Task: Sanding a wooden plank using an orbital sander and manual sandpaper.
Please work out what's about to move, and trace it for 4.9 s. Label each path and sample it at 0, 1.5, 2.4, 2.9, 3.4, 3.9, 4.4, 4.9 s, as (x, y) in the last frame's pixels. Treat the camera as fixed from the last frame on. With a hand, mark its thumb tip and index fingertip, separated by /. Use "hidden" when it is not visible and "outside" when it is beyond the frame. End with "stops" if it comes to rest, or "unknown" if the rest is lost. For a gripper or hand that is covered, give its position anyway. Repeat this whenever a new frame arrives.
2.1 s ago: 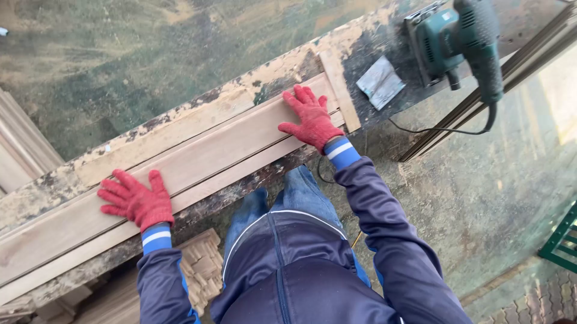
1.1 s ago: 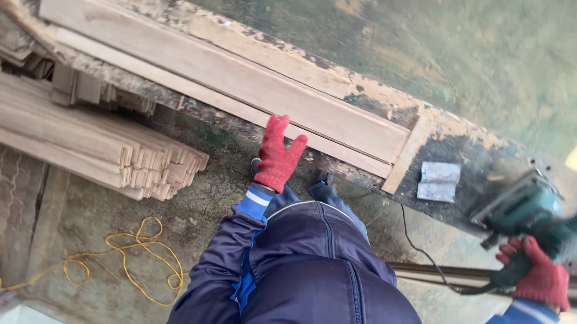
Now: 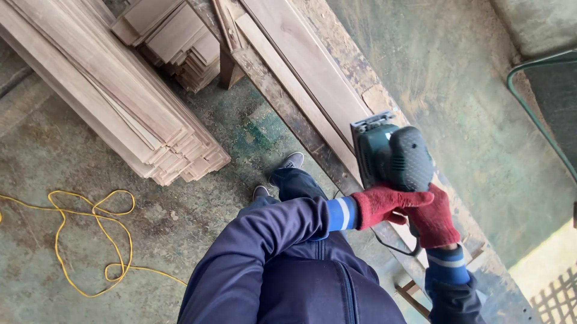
teal and black orbital sander: (392, 162) (304, 68) (281, 37) (321, 80) (372, 132) (411, 175) (362, 140) (306, 81)
left hand: (432, 200)/(425, 196) (342, 92)/(338, 97) (320, 53)/(321, 65) (354, 103)/(350, 111) (406, 158)/(399, 163) (451, 213)/(440, 214) (403, 170)/(401, 169) (344, 98)/(343, 104)
right hand: (407, 191)/(411, 191) (316, 81)/(325, 82) (302, 61)/(307, 63) (335, 103)/(338, 108) (382, 173)/(391, 160) (423, 203)/(427, 209) (379, 164)/(382, 170) (326, 104)/(333, 109)

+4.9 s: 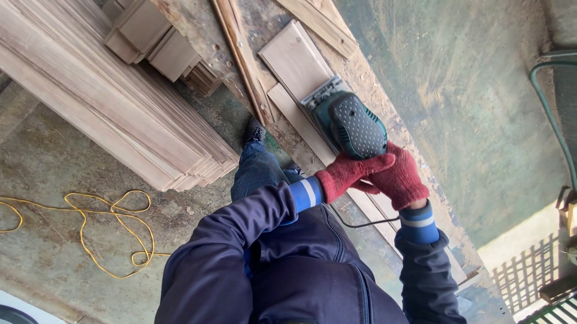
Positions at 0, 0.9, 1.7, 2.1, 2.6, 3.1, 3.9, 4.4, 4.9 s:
teal and black orbital sander: (347, 121) (311, 57) (381, 156) (429, 220) (430, 232) (371, 173) (341, 111) (387, 176) (442, 252)
left hand: (392, 160)/(384, 155) (360, 84)/(352, 93) (426, 202)/(414, 200) (473, 275)/(451, 270) (459, 292)/(457, 273) (413, 213)/(400, 202) (388, 151)/(377, 157) (433, 225)/(419, 227) (490, 306)/(465, 298)
right hand: (367, 153)/(372, 155) (338, 95)/(340, 97) (393, 198)/(403, 192) (436, 252)/(444, 249) (435, 271)/(437, 275) (384, 205)/(398, 206) (361, 155)/(367, 150) (403, 203)/(404, 206) (452, 286)/(454, 285)

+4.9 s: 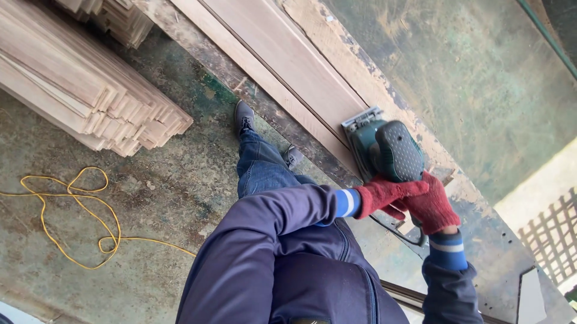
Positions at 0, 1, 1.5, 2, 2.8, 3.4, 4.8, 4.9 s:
teal and black orbital sander: (386, 149) (331, 107) (288, 82) (368, 158) (459, 230) (428, 197) (466, 236) (459, 233)
left hand: (429, 183)/(414, 193) (376, 132)/(363, 138) (292, 96)/(308, 99) (375, 172)/(378, 174) (508, 275)/(482, 269) (469, 230)/(453, 222) (518, 281)/(494, 283) (505, 274)/(487, 280)
right hand: (401, 184)/(405, 185) (351, 143)/(359, 138) (325, 119)/(330, 118) (401, 191)/(397, 186) (479, 265)/(476, 260) (450, 229)/(447, 221) (475, 274)/(477, 266) (473, 265)/(469, 261)

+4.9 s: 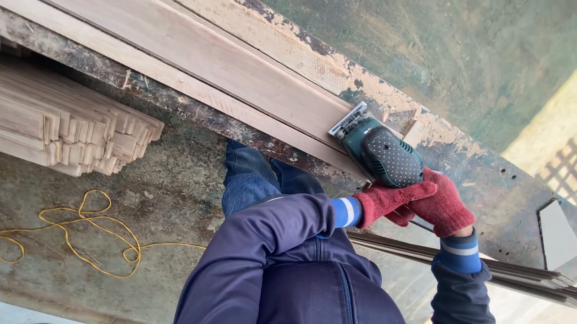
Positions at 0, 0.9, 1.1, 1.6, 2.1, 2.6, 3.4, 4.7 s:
teal and black orbital sander: (379, 150) (247, 72) (200, 69) (238, 91) (350, 137) (400, 149) (310, 130) outside
left hand: (427, 186)/(421, 199) (291, 89)/(295, 94) (222, 79)/(247, 84) (269, 99)/(291, 106) (416, 166)/(394, 167) (450, 189)/(429, 205) (366, 159)/(361, 167) (35, 1)/(92, 34)
right hand: (403, 185)/(404, 181) (295, 115)/(305, 103) (255, 112)/(269, 98) (279, 126)/(297, 107) (367, 176)/(379, 147) (415, 191)/(421, 189) (334, 167)/(338, 159) (84, 32)/(104, 31)

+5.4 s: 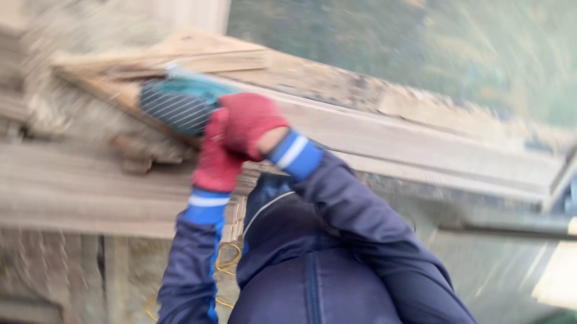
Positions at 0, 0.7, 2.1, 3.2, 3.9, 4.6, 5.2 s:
teal and black orbital sander: (185, 101) (292, 138) (508, 200) (530, 204) outside outside outside
left hand: (214, 113)/(230, 108) (327, 154)/(342, 148) outside/(576, 247) outside outside (568, 245)/(561, 240) (508, 251)/(499, 243)
right hand: (259, 114)/(271, 111) (393, 164)/(397, 158) (544, 237)/(539, 216) outside outside outside outside

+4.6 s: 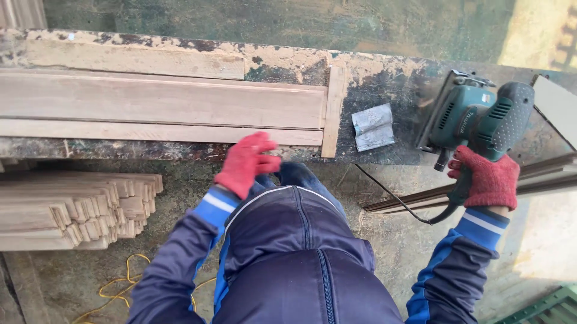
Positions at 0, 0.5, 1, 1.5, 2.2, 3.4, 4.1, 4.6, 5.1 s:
teal and black orbital sander: (476, 119) (423, 146) stops
gray-blue piece of sandpaper: (373, 127) (373, 127) (370, 135) (311, 125) (224, 116) (85, 115) (149, 114) (103, 117) (105, 114)
left hand: (262, 142)/(266, 138) (223, 168)/(231, 162) (172, 171)/(179, 163) (17, 128)/outside (4, 94)/outside (0, 93)/outside (3, 94)/outside outside outside
right hand: (465, 152)/(467, 152) (393, 153)/(388, 121) (354, 170)/(346, 139) (287, 136)/(292, 128) (179, 127)/(189, 104) (38, 155)/(48, 114) (107, 147)/(106, 114) (68, 154)/(59, 120) (71, 153)/(62, 119)

